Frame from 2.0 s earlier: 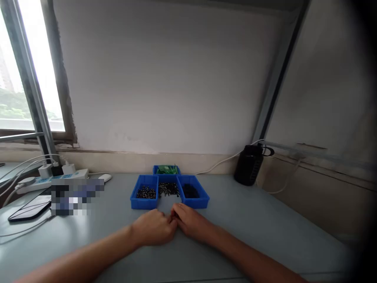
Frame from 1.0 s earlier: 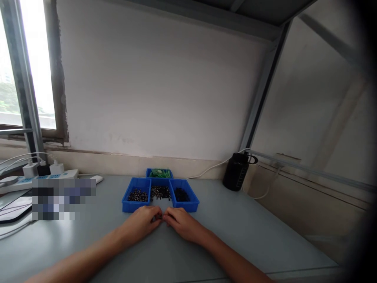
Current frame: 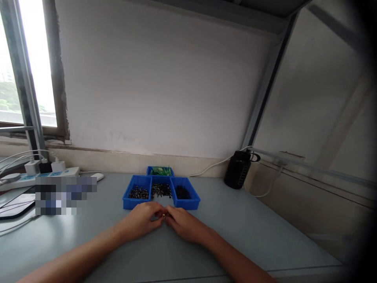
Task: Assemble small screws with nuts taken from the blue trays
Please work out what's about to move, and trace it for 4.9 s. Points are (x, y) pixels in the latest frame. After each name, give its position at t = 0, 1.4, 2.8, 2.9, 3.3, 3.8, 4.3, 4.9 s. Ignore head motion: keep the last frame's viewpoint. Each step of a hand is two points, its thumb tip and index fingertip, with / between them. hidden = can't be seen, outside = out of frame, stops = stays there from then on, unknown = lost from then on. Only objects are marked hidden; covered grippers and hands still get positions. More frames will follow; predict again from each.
left hand: (160, 218)/(163, 219) (161, 218)/(162, 217) (161, 216)/(160, 221) (160, 214)/(160, 218) (163, 222)/(163, 227) (159, 218)/(159, 223) (160, 219)/(157, 223) (162, 223)/(163, 227)
right hand: (167, 217)/(166, 221) (166, 216)/(162, 219) (166, 214)/(164, 215) (167, 214)/(164, 215) (166, 225)/(166, 227) (167, 217)/(165, 217) (167, 218)/(162, 217) (167, 225)/(166, 226)

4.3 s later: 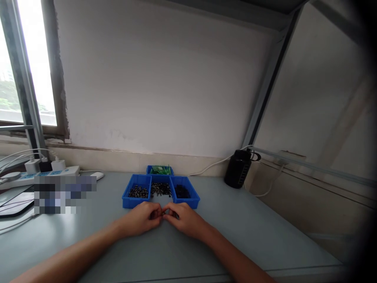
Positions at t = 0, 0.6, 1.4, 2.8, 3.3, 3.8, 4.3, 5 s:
left hand: (160, 218)/(157, 222) (162, 221)/(163, 226) (138, 189)/(136, 193) (158, 216)/(156, 222) stops
right hand: (166, 217)/(162, 216) (167, 223)/(166, 225) (163, 226)/(157, 222) (162, 214)/(159, 214) (163, 218)/(162, 216) (164, 219)/(163, 219) (166, 217)/(161, 216) (165, 213)/(167, 221)

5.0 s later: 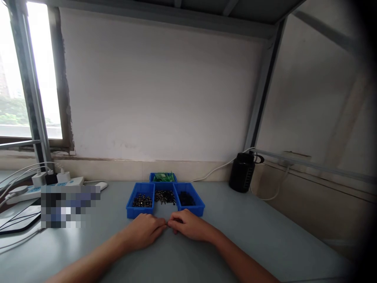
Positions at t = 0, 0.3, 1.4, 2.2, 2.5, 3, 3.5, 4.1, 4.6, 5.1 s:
left hand: (164, 227)/(161, 234) (164, 227)/(162, 234) (165, 228)/(165, 229) (163, 231)/(166, 232) (165, 233)/(168, 233) (163, 233)/(165, 233) (161, 234)/(164, 236) (163, 232)/(164, 232) (165, 228)/(166, 229) (164, 227)/(166, 226)
right hand: (170, 223)/(172, 232) (171, 226)/(172, 233) (172, 227)/(172, 232) (175, 229)/(170, 233) (174, 233)/(172, 240) (173, 229)/(170, 234) (173, 230)/(173, 235) (169, 226)/(170, 230) (172, 227)/(169, 232) (172, 225)/(171, 228)

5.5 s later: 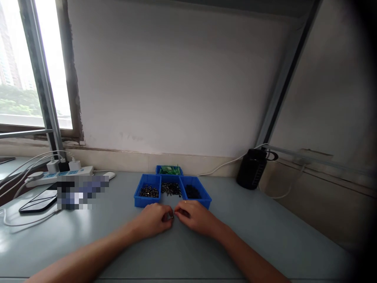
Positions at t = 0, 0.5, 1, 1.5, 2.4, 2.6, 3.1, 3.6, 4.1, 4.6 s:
small metal nut: (171, 217) (172, 215) (175, 217) (175, 216) (174, 214) (173, 212) (174, 212) (171, 206) hidden hidden
left hand: (168, 221)/(170, 222) (170, 217)/(170, 216) (174, 221)/(177, 219) (170, 223)/(174, 225) (173, 216)/(171, 216) (173, 215)/(173, 215) (171, 216)/(171, 218) (169, 208)/(170, 207) (155, 191)/(153, 194) (164, 225)/(157, 229)
right hand: (177, 215)/(176, 217) (178, 216)/(177, 223) (178, 219)/(178, 229) (178, 222)/(180, 227) (175, 213)/(173, 220) (175, 213)/(175, 220) (178, 214)/(179, 220) (174, 221)/(170, 219) (162, 210)/(164, 198) (163, 209)/(167, 200)

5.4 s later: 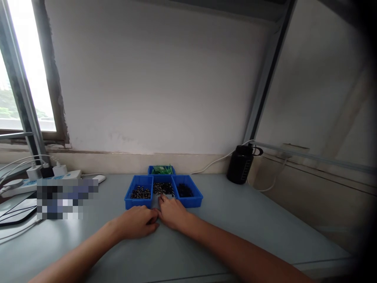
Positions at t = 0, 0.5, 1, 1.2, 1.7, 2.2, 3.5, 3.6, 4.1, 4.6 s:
small black screw with nut: hidden (162, 200) (164, 210) (163, 214) (162, 213) (165, 216) (166, 215) (164, 215) (163, 212) (168, 215)
left hand: (157, 222)/(152, 226) (156, 222)/(151, 226) (159, 220)/(155, 224) (160, 218)/(159, 222) (162, 216)/(162, 221) (163, 214)/(161, 223) (161, 215)/(164, 217) (160, 216)/(163, 218) (160, 217)/(162, 219) (164, 217)/(166, 219)
right hand: (156, 208)/(159, 202) (162, 210)/(162, 207) (170, 213)/(166, 215) (168, 216)/(164, 218) (166, 214)/(164, 215) (166, 218)/(169, 221) (168, 216)/(168, 219) (168, 214)/(167, 217) (167, 211)/(167, 215) (169, 217)/(168, 221)

